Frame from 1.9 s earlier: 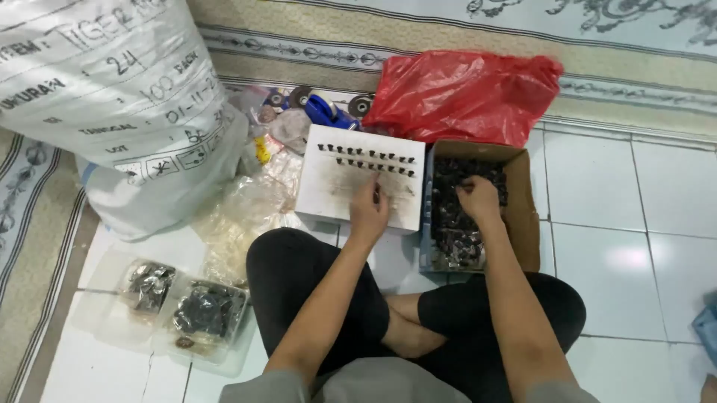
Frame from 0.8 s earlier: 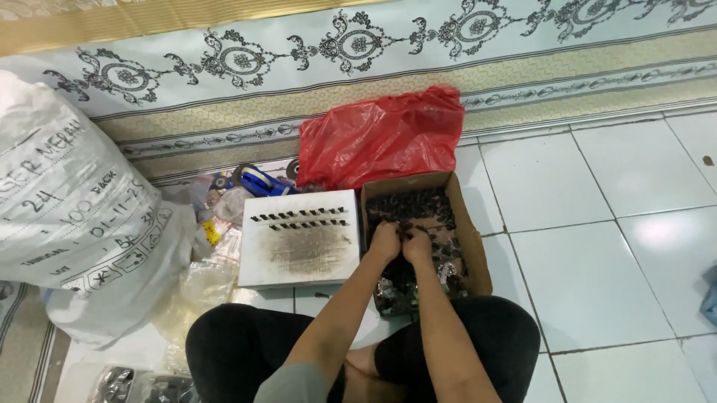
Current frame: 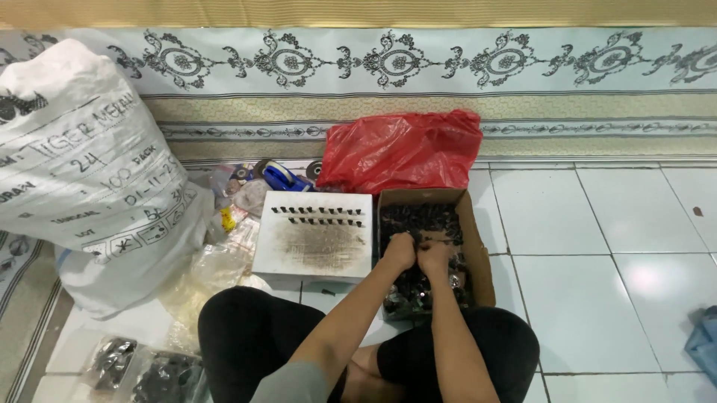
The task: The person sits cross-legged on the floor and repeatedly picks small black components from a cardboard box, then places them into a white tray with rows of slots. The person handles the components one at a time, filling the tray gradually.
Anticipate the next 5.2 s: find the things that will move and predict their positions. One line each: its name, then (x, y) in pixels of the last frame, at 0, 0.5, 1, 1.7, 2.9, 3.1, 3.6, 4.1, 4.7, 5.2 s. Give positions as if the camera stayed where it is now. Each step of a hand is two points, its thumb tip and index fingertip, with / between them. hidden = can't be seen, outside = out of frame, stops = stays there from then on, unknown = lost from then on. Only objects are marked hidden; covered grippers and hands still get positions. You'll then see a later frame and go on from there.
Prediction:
small black component: hidden (382, 268) (290, 273) (278, 272) (281, 212) (281, 212) (284, 210) (290, 214) stops
left hand: (408, 249)/(412, 257) (377, 267)/(380, 263) (275, 282)/(278, 270) (269, 276)/(269, 267) (278, 242)/(280, 234) (285, 244)/(287, 235) (286, 242)/(289, 235) (287, 242)/(288, 237) (388, 246)/(391, 238) (421, 236)/(422, 235)
right hand: (421, 246)/(421, 245) (386, 269)/(384, 271) (302, 269)/(300, 269) (284, 273)/(285, 272) (280, 211)/(279, 209) (279, 211)/(280, 209) (282, 213)/(284, 208) (314, 218)/(313, 212) (430, 260)/(434, 253) (434, 249)/(432, 249)

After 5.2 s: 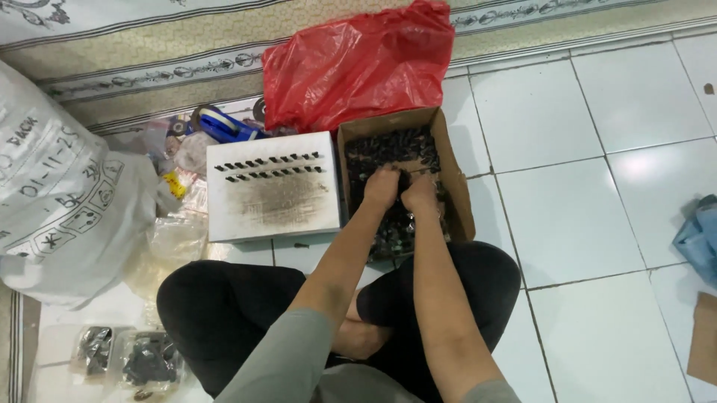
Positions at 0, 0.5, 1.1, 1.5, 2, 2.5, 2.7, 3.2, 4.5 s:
small black component: hidden hidden hidden hidden (325, 198) (292, 204) (288, 204) (285, 207) (217, 189)
left hand: (393, 181)/(395, 178) (402, 180)/(404, 179) (399, 185)/(400, 195) (393, 193)/(395, 198) (318, 199)/(325, 193) (285, 209)/(291, 203) (282, 206)/(288, 201) (278, 208)/(282, 202) (213, 214)/(211, 202)
right hand: (409, 194)/(408, 193) (409, 182)/(413, 183) (409, 193)/(411, 190) (409, 192)/(408, 190) (354, 185)/(353, 187) (292, 202)/(293, 202) (287, 203)/(288, 204) (283, 207)/(285, 208) (222, 176)/(220, 172)

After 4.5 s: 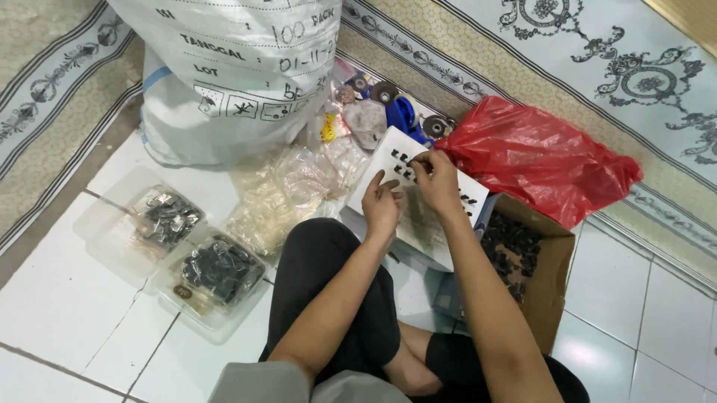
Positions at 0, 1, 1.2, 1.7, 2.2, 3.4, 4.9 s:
left hand: (385, 187)/(381, 173) (396, 192)/(393, 173) (397, 193)/(396, 175) (414, 191)/(419, 183) (434, 214)/(439, 212) (494, 267)/(499, 263) (492, 271)/(490, 267)
right hand: (414, 163)/(414, 159) (394, 166)/(397, 160) (397, 167)/(402, 159) (513, 222)/(517, 221) (512, 250)/(517, 249) (483, 260)/(475, 260) (511, 291)/(509, 290)

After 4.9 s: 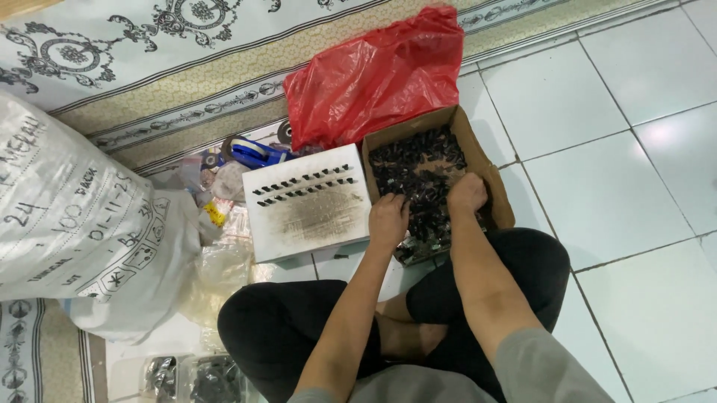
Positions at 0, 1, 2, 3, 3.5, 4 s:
small black component: hidden (430, 173) (347, 300) (365, 337) (348, 279) (343, 202)
left hand: (407, 204)/(403, 202) (406, 201)/(405, 195) (350, 286)/(352, 275) (365, 323)/(367, 312) (353, 273)/(355, 262) (337, 238)/(337, 226)
right hand: (464, 191)/(462, 191) (432, 172)/(434, 175) (356, 279)/(356, 281) (372, 318)/(371, 314) (357, 272)/(358, 263) (351, 199)/(350, 194)

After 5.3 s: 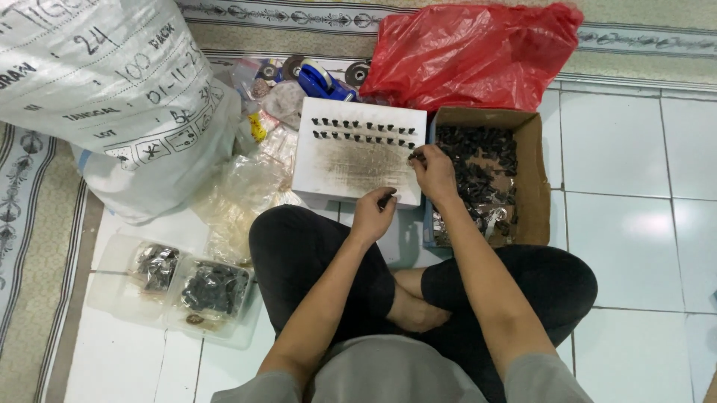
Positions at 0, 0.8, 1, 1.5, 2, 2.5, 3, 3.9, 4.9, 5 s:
left hand: (394, 197)/(396, 189) (393, 196)/(394, 189) (399, 178)/(401, 171) (397, 175)/(399, 167) (398, 178)/(400, 170) (456, 213)/(464, 208) (459, 219)/(464, 216) (485, 176)/(475, 164) (465, 178)/(467, 179) (462, 176)/(464, 180)
right hand: (414, 161)/(414, 154) (408, 159)/(409, 154) (420, 160)/(421, 156) (414, 164)/(416, 157) (440, 161)/(442, 152) (508, 191)/(510, 188) (497, 175)/(495, 165) (476, 169)/(475, 172) (473, 178)/(471, 181) (476, 177)/(473, 178)

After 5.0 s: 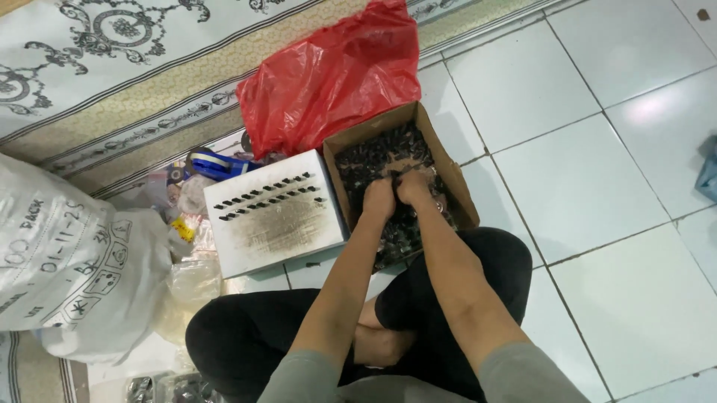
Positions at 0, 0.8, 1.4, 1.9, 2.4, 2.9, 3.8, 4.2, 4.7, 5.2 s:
small black component: hidden (331, 205) (263, 298) (265, 319) (286, 303) (288, 269) (301, 207) stops
left hand: (386, 191)/(390, 193) (330, 214)/(329, 203) (254, 307)/(251, 295) (263, 319)/(257, 309) (285, 308)/(280, 297) (286, 273)/(283, 262) (288, 248)/(289, 236) (286, 249)/(288, 238) (352, 215)/(357, 205) (381, 178)/(385, 178)
right hand: (400, 185)/(401, 186) (353, 196)/(352, 193) (263, 299)/(264, 298) (261, 328)/(260, 330) (286, 311)/(285, 311) (285, 278)/(285, 271) (303, 212)/(301, 207) (305, 214)/(302, 207) (399, 182)/(400, 177) (394, 181)/(390, 178)

